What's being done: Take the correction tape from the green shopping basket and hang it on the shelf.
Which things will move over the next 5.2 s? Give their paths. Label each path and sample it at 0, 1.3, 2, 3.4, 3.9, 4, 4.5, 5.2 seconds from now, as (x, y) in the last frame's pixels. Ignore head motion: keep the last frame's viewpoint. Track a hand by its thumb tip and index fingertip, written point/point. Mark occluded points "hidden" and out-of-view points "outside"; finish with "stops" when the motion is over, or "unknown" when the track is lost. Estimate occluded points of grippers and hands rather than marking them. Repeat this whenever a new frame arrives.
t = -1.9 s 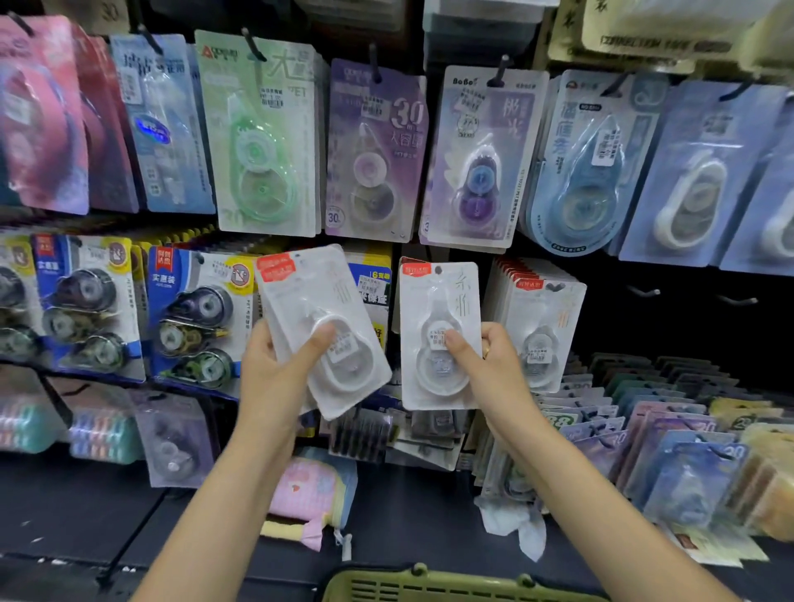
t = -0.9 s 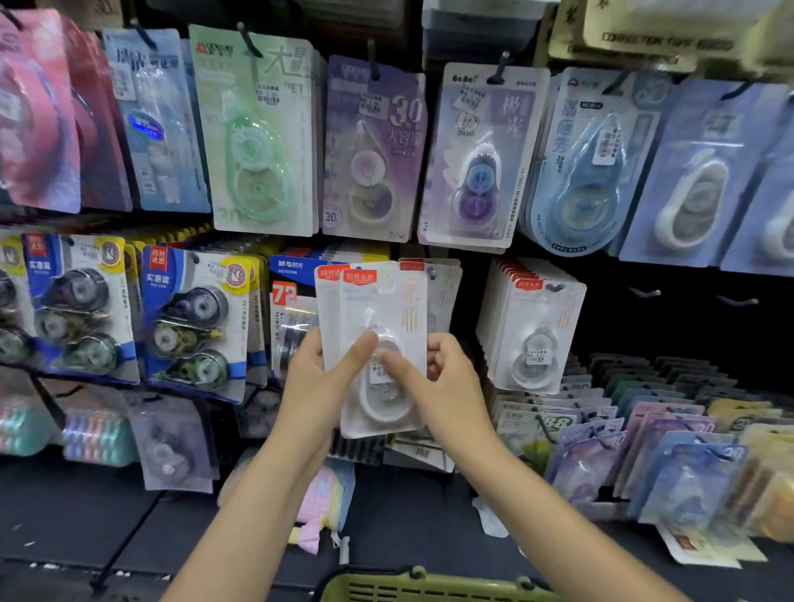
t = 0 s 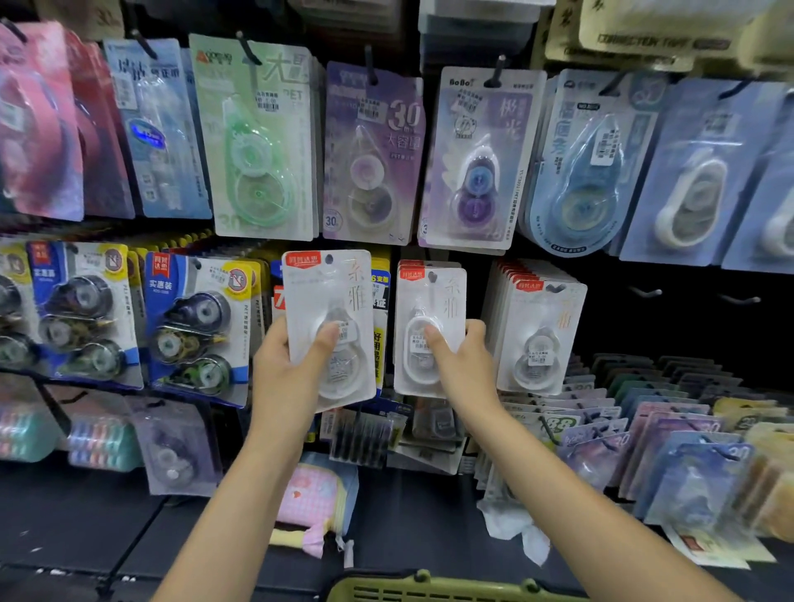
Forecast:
white correction tape pack: (330, 328) (411, 319) stops
left hand: (332, 321)/(325, 304) (387, 375)/(379, 356) outside outside outside outside outside outside
right hand: (428, 325)/(452, 327) (447, 359)/(454, 373) outside outside outside outside outside outside

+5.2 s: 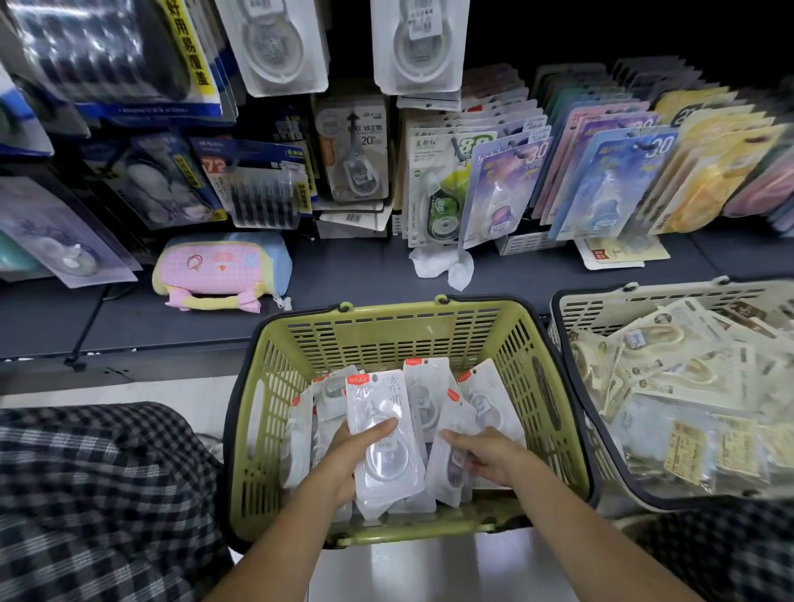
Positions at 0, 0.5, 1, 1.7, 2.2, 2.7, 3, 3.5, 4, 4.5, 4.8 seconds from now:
white correction tape pack: hidden hidden hidden hidden hidden outside outside outside outside outside (119, 0)
white correction tape pack: hidden hidden hidden hidden hidden (40, 16) (12, 11) (115, 31) outside outside outside
white correction tape pack: (383, 434) (370, 322) outside outside outside outside outside outside hidden hidden hidden
white correction tape pack: (450, 449) (453, 333) outside outside outside hidden hidden hidden hidden hidden hidden
left hand: (400, 424)/(387, 410) (399, 325)/(389, 306) outside outside outside outside outside outside outside outside outside
right hand: (438, 436)/(451, 440) (444, 320)/(446, 311) outside outside/(303, 0) outside outside outside outside outside outside outside

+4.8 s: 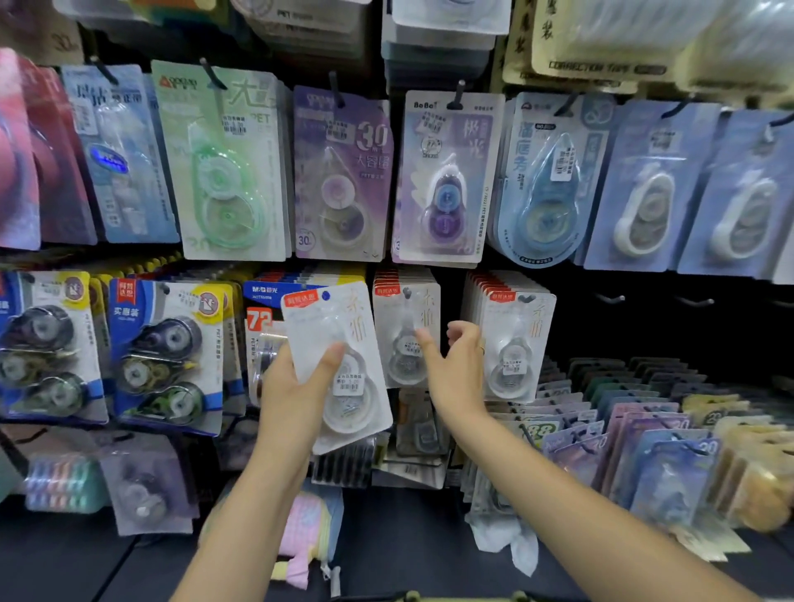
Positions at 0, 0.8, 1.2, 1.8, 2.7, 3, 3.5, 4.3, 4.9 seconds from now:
white correction tape pack: (337, 366) (410, 356) (407, 341) (402, 337) stops
left hand: (336, 341)/(330, 328) (349, 381)/(337, 353) (349, 389)/(339, 360) outside outside outside outside outside outside
right hand: (422, 326)/(446, 325) (417, 339)/(424, 341) (415, 330)/(421, 344) outside outside outside outside outside outside

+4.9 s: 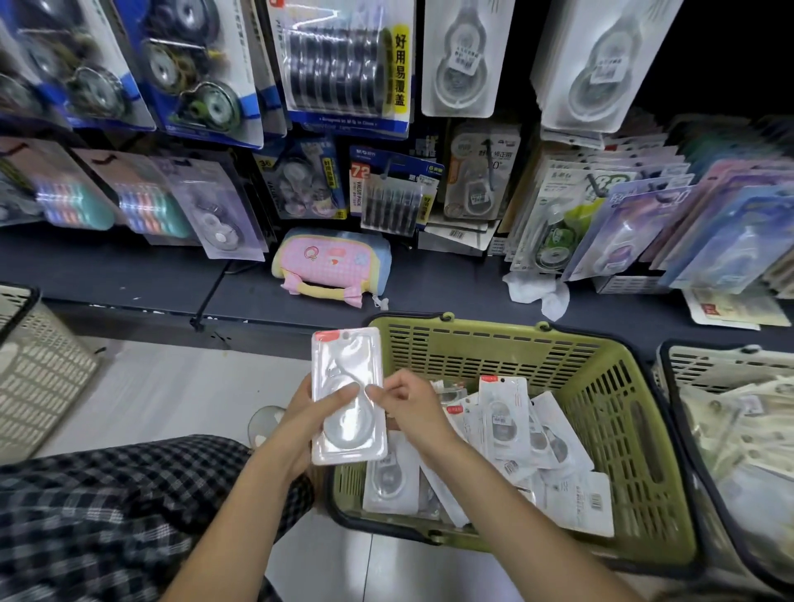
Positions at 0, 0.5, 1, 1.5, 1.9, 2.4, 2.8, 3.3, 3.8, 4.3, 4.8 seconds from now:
white correction tape pack: hidden hidden hidden hidden hidden hidden hidden outside (390, 40) (536, 117) (552, 114)
white correction tape pack: hidden hidden hidden hidden hidden hidden (433, 51) outside (475, 27) (780, 39) (786, 36)
white correction tape pack: (347, 395) (329, 389) (380, 218) (350, 66) (371, 64) (463, 98) (499, 76) (468, 80) (444, 61) stops
white correction tape pack: (390, 478) (385, 459) (536, 198) outside outside outside outside hidden hidden hidden hidden
left hand: (360, 385)/(349, 369) (341, 380)/(334, 366) (401, 196)/(386, 165) outside outside (518, 15)/(471, 20) (476, 12)/(442, 11) outside outside (600, 46)/(569, 35) (628, 46)/(606, 37)
right hand: (367, 383)/(379, 393) (379, 452)/(388, 444) (529, 212)/(534, 188) (484, 2)/outside (486, 13)/(497, 37) (504, 4)/(521, 23) (528, 14)/(548, 30) (484, 21)/(509, 27) outside (786, 30)/outside (790, 22)/outside

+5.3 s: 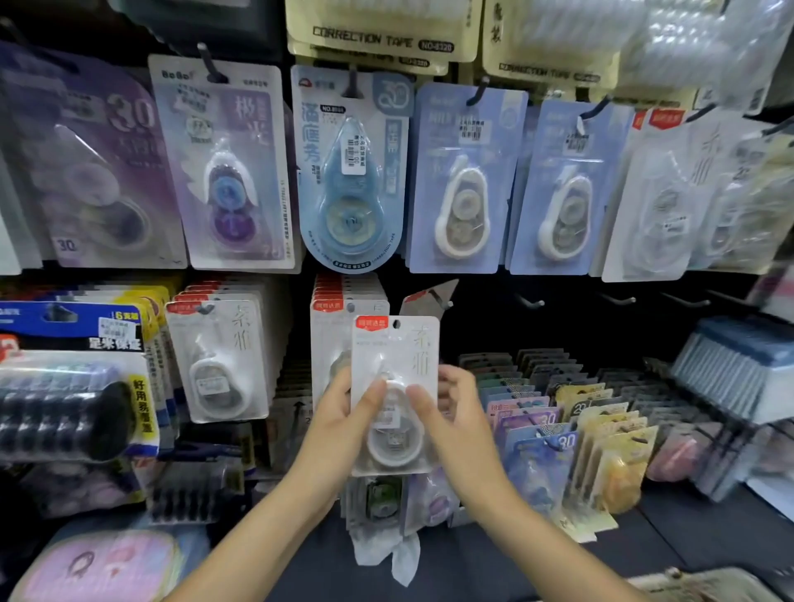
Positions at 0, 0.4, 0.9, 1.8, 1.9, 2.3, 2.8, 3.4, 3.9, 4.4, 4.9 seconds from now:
white correction tape pack: (395, 395) (451, 375) (433, 351) stops
left hand: (389, 385)/(391, 362) (377, 403)/(357, 373) (350, 469)/(344, 435) outside outside outside outside outside outside outside outside
right hand: (409, 390)/(423, 369) (452, 361)/(461, 354) (446, 386)/(469, 385) outside outside outside outside outside outside outside outside

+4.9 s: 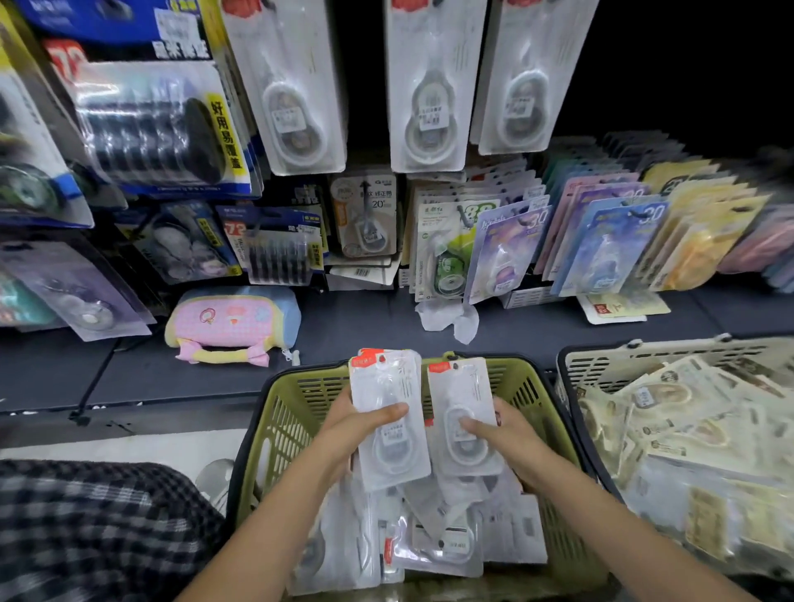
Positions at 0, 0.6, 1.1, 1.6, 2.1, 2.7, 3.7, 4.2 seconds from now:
white correction tape pack: hidden hidden hidden hidden (389, 166) (406, 143) (563, 90) (535, 85)
white correction tape pack: (390, 418) (431, 187) (407, 156) (421, 157) (443, 131) (553, 93) (504, 40) hidden
white correction tape pack: (464, 416) (603, 88) (575, 72) (535, 56) outside outside hidden hidden
left hand: (410, 412)/(393, 384) (463, 188)/(436, 149) (436, 151)/(416, 123) (444, 141)/(426, 118) (454, 127)/(426, 111) (424, 132)/(401, 108) (436, 65)/(423, 53) (444, 69)/(433, 54)
right hand: (459, 421)/(464, 406) (611, 69)/(598, 86) (583, 54)/(577, 72) (537, 64)/(562, 85) (439, 158)/(477, 133) (570, 83)/(572, 93) (588, 41)/(595, 53) (551, 65)/(567, 77)

